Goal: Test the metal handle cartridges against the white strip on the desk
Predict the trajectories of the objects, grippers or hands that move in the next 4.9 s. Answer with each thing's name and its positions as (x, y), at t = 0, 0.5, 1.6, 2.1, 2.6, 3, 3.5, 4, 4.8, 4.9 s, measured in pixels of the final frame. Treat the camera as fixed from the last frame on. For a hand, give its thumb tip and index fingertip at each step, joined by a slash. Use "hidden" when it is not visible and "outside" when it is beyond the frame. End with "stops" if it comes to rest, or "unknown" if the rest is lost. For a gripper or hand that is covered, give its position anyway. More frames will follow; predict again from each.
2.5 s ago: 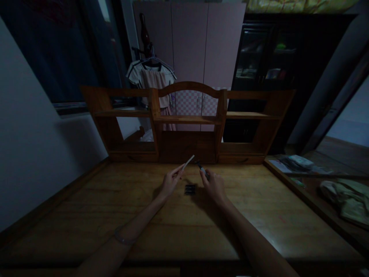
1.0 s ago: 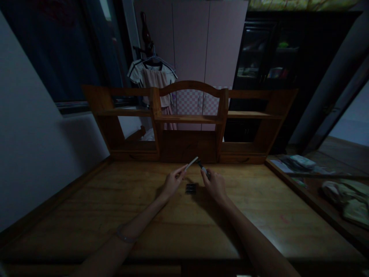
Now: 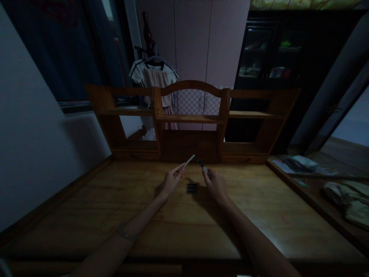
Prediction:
right hand: (205, 171)/(206, 175) (205, 171)/(205, 175) (207, 169)/(207, 167) stops

